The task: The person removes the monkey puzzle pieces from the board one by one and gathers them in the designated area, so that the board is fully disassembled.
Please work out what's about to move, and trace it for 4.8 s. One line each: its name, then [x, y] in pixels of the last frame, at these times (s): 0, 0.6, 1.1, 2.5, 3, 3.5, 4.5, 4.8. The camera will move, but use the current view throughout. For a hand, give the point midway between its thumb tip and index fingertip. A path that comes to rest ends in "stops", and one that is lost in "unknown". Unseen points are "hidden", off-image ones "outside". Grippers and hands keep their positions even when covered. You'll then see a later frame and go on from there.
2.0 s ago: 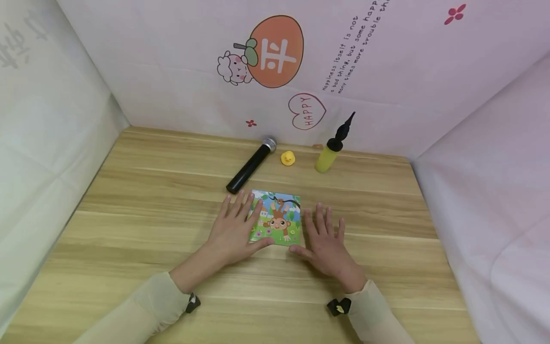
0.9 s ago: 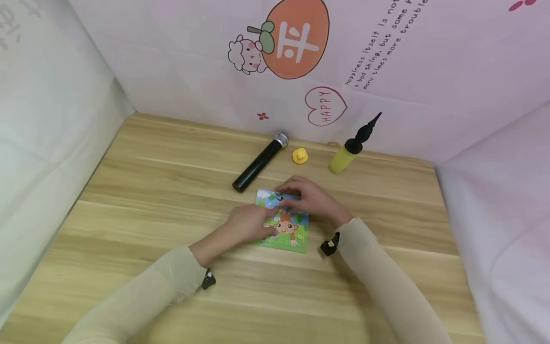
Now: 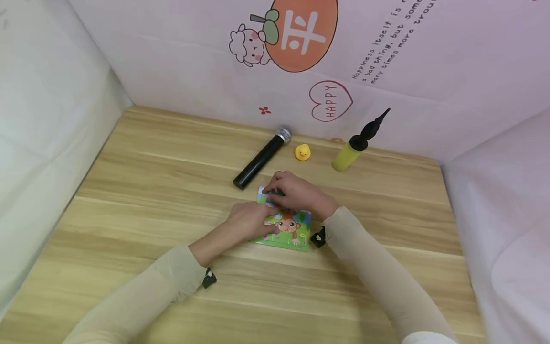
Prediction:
puzzle piece with sky and leaves: [267, 198] [268, 198] [269, 198] [337, 207] [336, 208] [336, 209] [333, 214] [333, 214]
right hand: [272, 196] [273, 193] [274, 194] [349, 202] [349, 204] [351, 204] [335, 192] [310, 201]

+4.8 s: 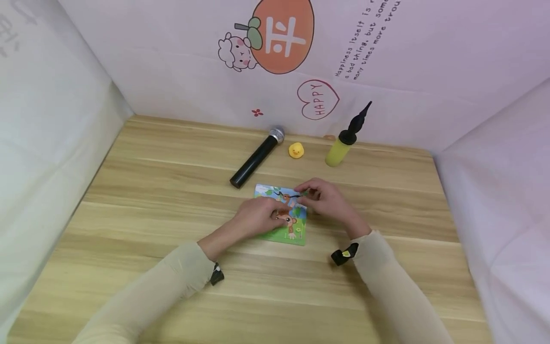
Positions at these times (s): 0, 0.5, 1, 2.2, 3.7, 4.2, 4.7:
puzzle piece with monkey tail: [283, 198] [283, 198] [283, 198] [282, 197] [283, 197] [287, 192] [299, 193]
right hand: [302, 195] [291, 198] [284, 196] [283, 191] [285, 188] [295, 188] [313, 189]

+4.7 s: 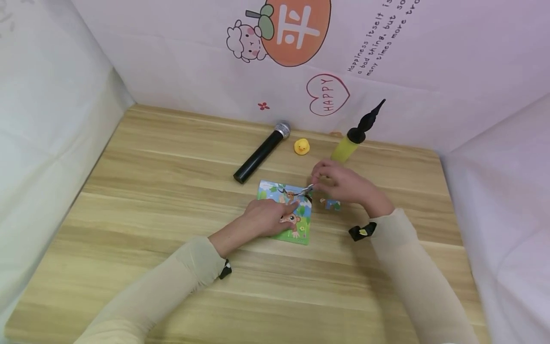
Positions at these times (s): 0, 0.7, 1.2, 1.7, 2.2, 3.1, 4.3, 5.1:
puzzle piece with monkey tail: [305, 191] [353, 202] [353, 203] [355, 204] [354, 204] [353, 204] [351, 212] [351, 212]
left hand: [303, 216] [303, 215] [302, 215] [302, 215] [302, 215] [302, 215] [287, 218] [288, 219]
right hand: [319, 187] [368, 197] [366, 197] [368, 201] [367, 200] [365, 199] [323, 196] [309, 202]

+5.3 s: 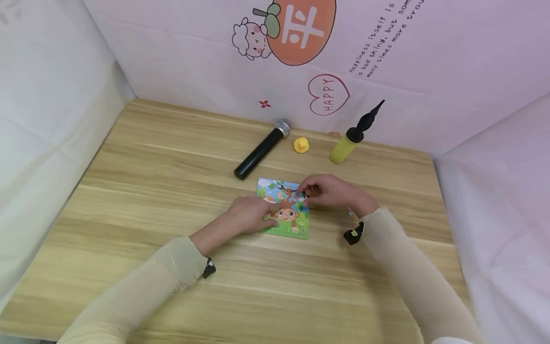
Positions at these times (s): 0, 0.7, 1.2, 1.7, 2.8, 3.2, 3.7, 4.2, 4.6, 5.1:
puzzle piece with dark branch: [301, 194] [301, 194] [301, 194] [301, 194] [369, 201] [372, 207] stops
right hand: [305, 200] [300, 201] [299, 201] [299, 199] [379, 197] [382, 203] [386, 210] [372, 198] [338, 187] [300, 202]

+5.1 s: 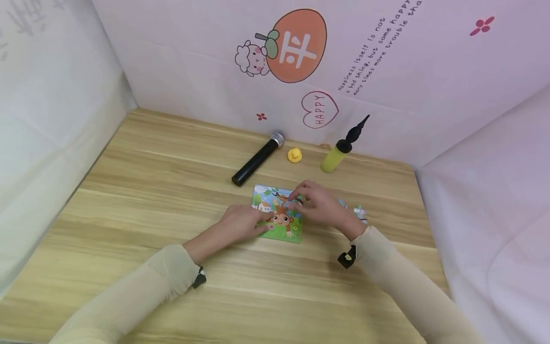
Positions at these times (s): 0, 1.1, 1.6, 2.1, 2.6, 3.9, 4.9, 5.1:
green puzzle piece with flowers: [263, 207] [263, 207] [259, 208] [259, 208] [258, 207] [321, 206] [322, 225] [322, 226]
right hand: [295, 205] [265, 208] [265, 207] [267, 206] [266, 206] [333, 201] [335, 222] [338, 223]

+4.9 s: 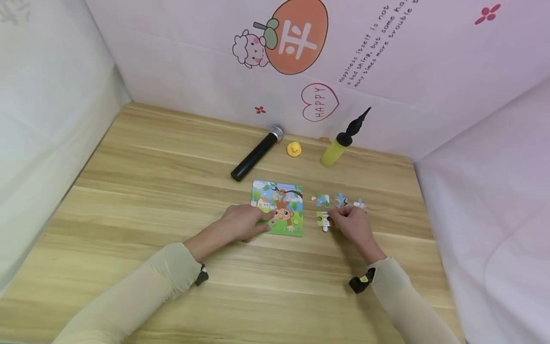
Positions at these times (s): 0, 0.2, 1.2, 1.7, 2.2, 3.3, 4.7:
puzzle piece with monkey face: [280, 209] [280, 209] [280, 209] [280, 209] [280, 209] [280, 209] [302, 204]
left hand: [279, 221] [279, 221] [281, 223] [294, 227] stops
right hand: [336, 217] [338, 218] [311, 203] [285, 200] [287, 201] [285, 203] [320, 203]

